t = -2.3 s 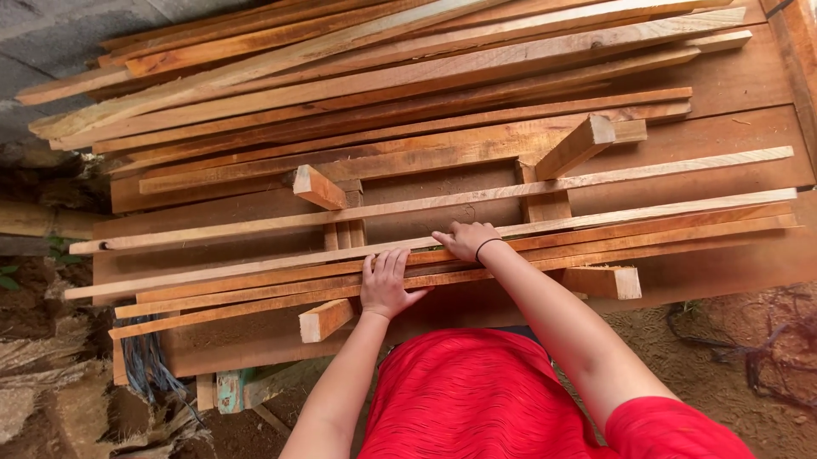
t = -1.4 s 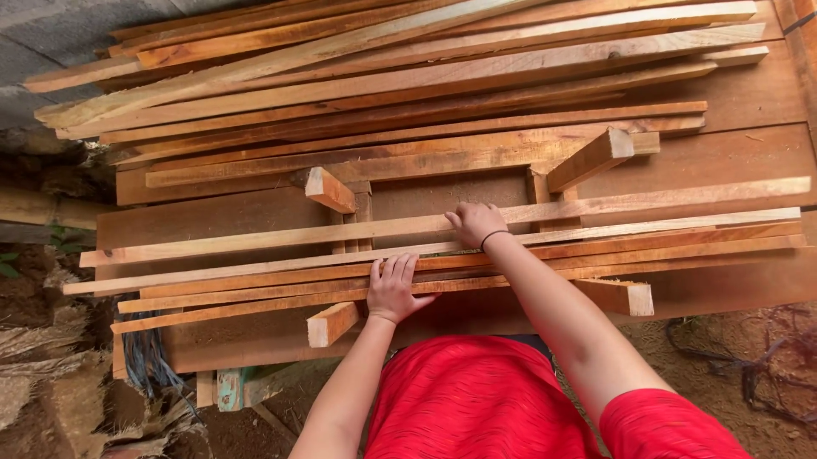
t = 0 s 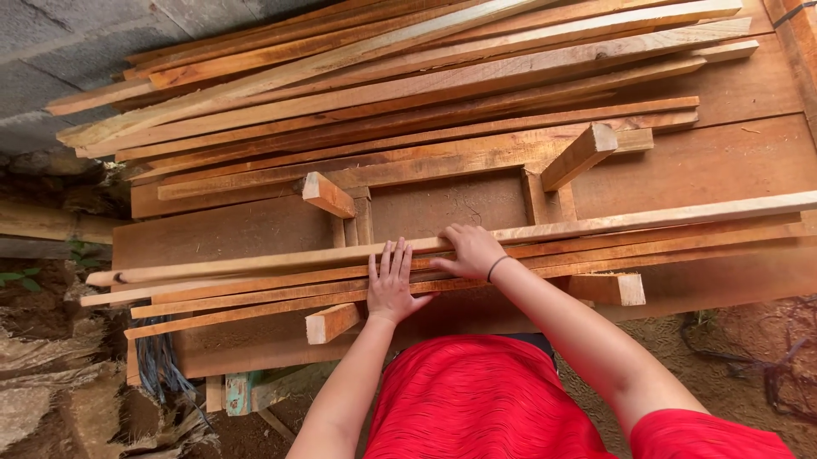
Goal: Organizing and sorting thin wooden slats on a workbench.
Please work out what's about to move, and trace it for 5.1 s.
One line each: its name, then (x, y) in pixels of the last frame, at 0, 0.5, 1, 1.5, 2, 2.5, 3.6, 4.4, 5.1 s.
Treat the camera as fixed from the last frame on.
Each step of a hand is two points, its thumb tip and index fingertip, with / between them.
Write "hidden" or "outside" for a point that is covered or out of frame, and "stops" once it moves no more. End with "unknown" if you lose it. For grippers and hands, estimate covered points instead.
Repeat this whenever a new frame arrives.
long pale slat with a dark knot: (447, 242) (450, 242) (437, 242) (418, 238) (420, 207) (452, 201) stops
long pale slat: (434, 252) (438, 253) (422, 247) (409, 238) (414, 210) (433, 208) hidden hidden hidden
long orange slat: (460, 283) (463, 282) (440, 271) (426, 259) (431, 230) (452, 234) (480, 293) (474, 282) (473, 279)
long orange slat with a dark edge: (457, 273) (459, 267) (443, 269) (431, 262) (437, 228) (455, 224) stops
long reddish-orange slat: (470, 259) (472, 252) (456, 254) (444, 248) (450, 215) (466, 210) stops
left hand: (432, 296)/(411, 245) (438, 289)/(409, 243) (398, 297)/(411, 287) (408, 261)/(424, 258) (408, 262)/(421, 260) (414, 251)/(402, 231) (434, 303)/(423, 290) (432, 296)/(423, 284) (416, 282)/(410, 285)
right hand: (434, 261)/(443, 237) (444, 296)/(438, 233) (459, 283)/(436, 226) (452, 268)/(434, 214) (445, 246)/(425, 189) (465, 245)/(472, 206) (515, 290)/(519, 274) (497, 295)/(499, 271) (506, 267)/(511, 273)

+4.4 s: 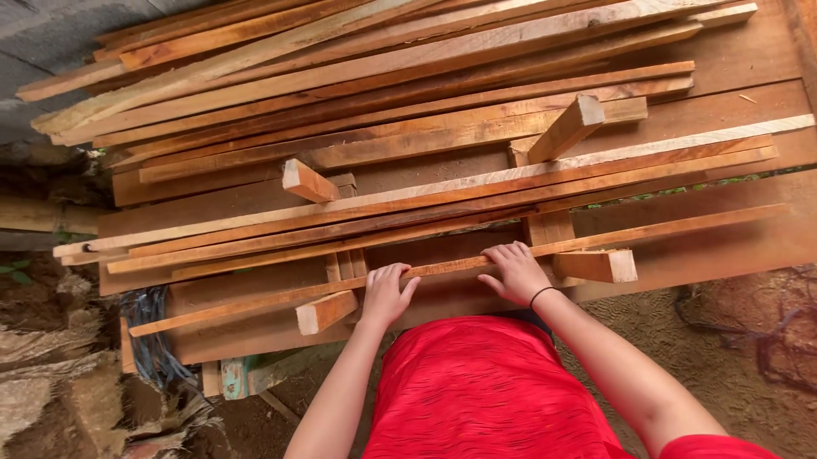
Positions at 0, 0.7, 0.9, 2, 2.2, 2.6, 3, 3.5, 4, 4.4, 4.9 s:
long orange slat: (457, 265) (457, 263) (458, 261) (458, 262) (458, 262) (466, 261) (476, 269) stops
medium orange slat: (440, 226) (440, 226) (440, 226) (440, 226) (440, 226) (440, 226) (440, 226) (440, 226) (443, 234) (443, 242) (442, 247)
left hand: (417, 280)/(409, 269) (402, 267)/(396, 270) (405, 282)/(397, 262) (398, 282)/(399, 268) (398, 283)/(399, 268) (403, 283)/(400, 269) (420, 289)/(402, 261) (416, 289)/(390, 250) (391, 253)/(389, 237) (398, 260)/(390, 245) (400, 256)/(391, 257)
right hand: (482, 278)/(484, 253) (492, 249)/(498, 255) (496, 258)/(496, 243) (503, 261)/(502, 253) (503, 260)/(501, 253) (503, 262)/(499, 250) (494, 273)/(497, 245) (486, 279)/(501, 233) (490, 235)/(498, 218) (492, 246)/(497, 230) (486, 243)/(497, 238)

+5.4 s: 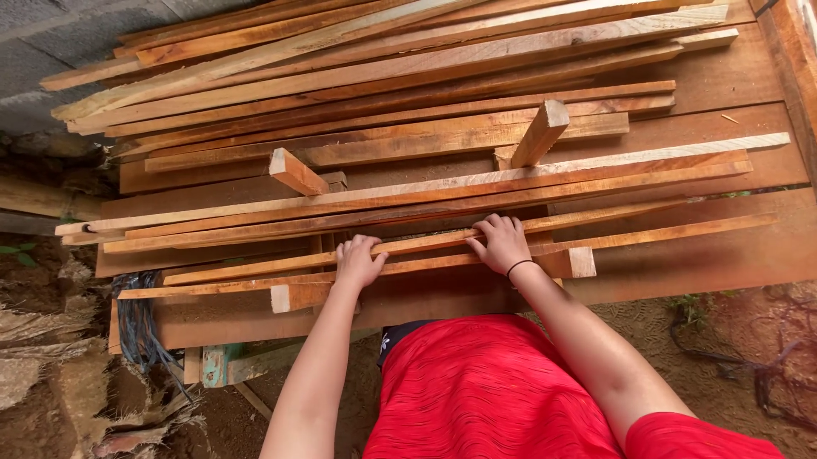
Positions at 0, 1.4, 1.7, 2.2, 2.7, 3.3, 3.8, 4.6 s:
long orange slat with a dark edge: (429, 208) (429, 208) (430, 209) (429, 220) (431, 227) stops
left hand: (384, 255)/(378, 243) (382, 232)/(370, 212) (375, 230)/(369, 212) (376, 232)/(370, 219) (381, 235)/(375, 225) stops
right hand: (468, 241)/(476, 227) (469, 224)/(474, 197) (472, 211)/(474, 197) (476, 219)/(477, 202) (477, 222)/(484, 210) (471, 226)/(483, 212) (469, 222)/(479, 213) (473, 228)/(479, 213)

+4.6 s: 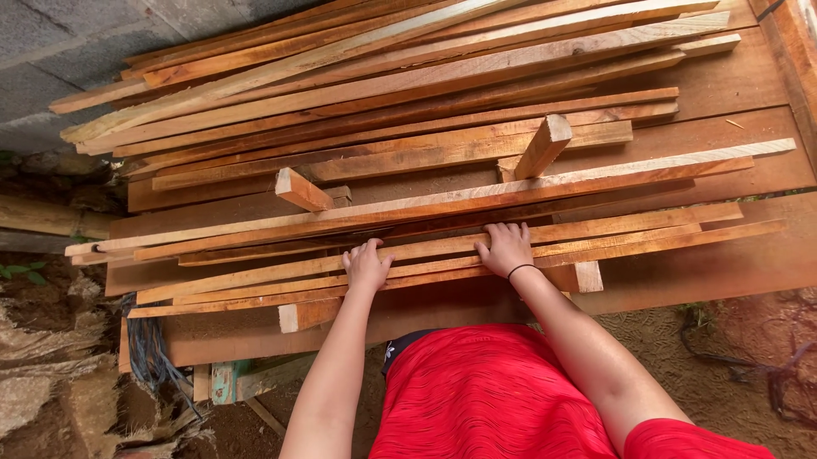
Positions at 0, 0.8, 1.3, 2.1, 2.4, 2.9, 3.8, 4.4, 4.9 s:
long orange slat with a dark edge: (439, 247) (441, 254) (435, 256) (408, 258) (410, 261) (422, 259) (430, 256) stops
left hand: (390, 255)/(380, 244) (409, 265)/(390, 253) (402, 293)/(387, 253) (389, 290)/(381, 252) (389, 289)/(382, 254) (387, 289)/(380, 256) (388, 294)/(371, 243) (389, 297)/(371, 247) (390, 264)/(367, 242)
right hand: (480, 243)/(486, 228) (467, 254)/(484, 240) (476, 283)/(485, 239) (474, 279)/(487, 236) (475, 280)/(491, 238) (474, 279)/(487, 237) (450, 269)/(475, 228) (463, 226)/(484, 214) (467, 227)/(483, 221)

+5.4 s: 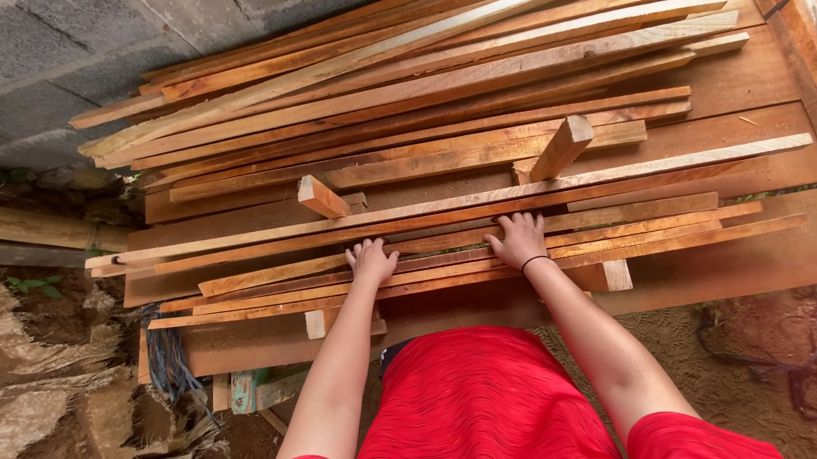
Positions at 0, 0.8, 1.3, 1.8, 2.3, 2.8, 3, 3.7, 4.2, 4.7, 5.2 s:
long reddish-orange slat: (456, 214) (456, 214) (456, 214) (456, 214) (449, 224) (457, 272) (458, 274) (470, 278) (464, 275) (461, 273) (466, 278)
left hand: (395, 252)/(381, 243) (402, 247)/(384, 246) (404, 258)/(390, 251) (397, 246)/(388, 229) (400, 240)/(391, 230) (409, 293)/(403, 279) (410, 294)/(404, 279) (407, 300)/(406, 286) (419, 295)/(407, 277) (414, 296)/(410, 282) (411, 300)/(411, 284)
right hand: (488, 236)/(500, 222) (481, 233)/(493, 227) (475, 252)/(492, 236) (482, 234)/(487, 212) (483, 224)/(488, 211) (509, 275)/(509, 256) (510, 276)/(509, 259) (511, 281)/(509, 266) (501, 285)/(503, 260) (503, 283)/(503, 264) (499, 283)/(499, 272)

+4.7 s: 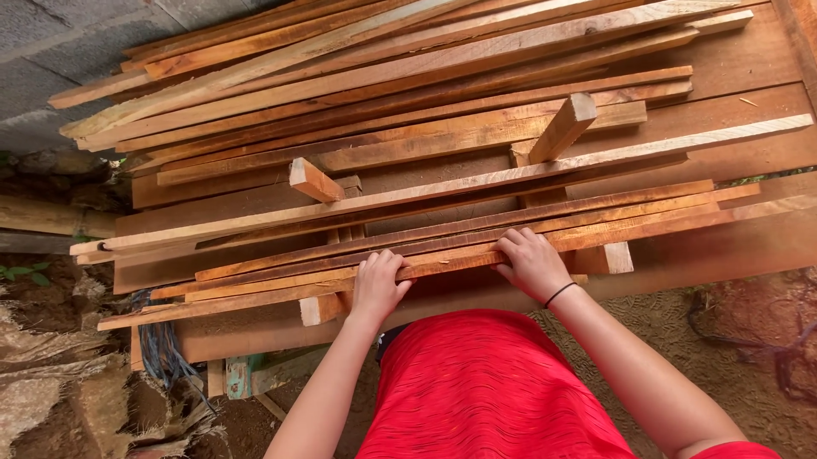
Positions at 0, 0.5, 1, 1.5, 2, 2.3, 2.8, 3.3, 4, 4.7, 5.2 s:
short tan slat: (442, 200) (442, 200) (442, 200) (442, 200) (445, 205) (441, 207) (446, 224) (446, 215) (445, 230) (449, 248) (449, 253)
left hand: (410, 283)/(405, 269) (407, 288)/(407, 271) (423, 280)/(409, 269) (411, 227)/(391, 212) (409, 234)/(390, 216) (410, 234)/(389, 218) (408, 233)/(393, 222) (401, 219)/(385, 221) (395, 237)/(392, 238) (407, 256)/(403, 250) (420, 275)/(404, 256)
right hand: (500, 269)/(500, 250) (495, 270)/(495, 258) (483, 274)/(491, 255) (471, 215)/(482, 194) (468, 219)/(487, 199) (462, 216)/(482, 202) (464, 217)/(490, 209) (469, 214)/(485, 200) (481, 222)/(482, 217) (481, 247)/(490, 235) (485, 272)/(485, 240)

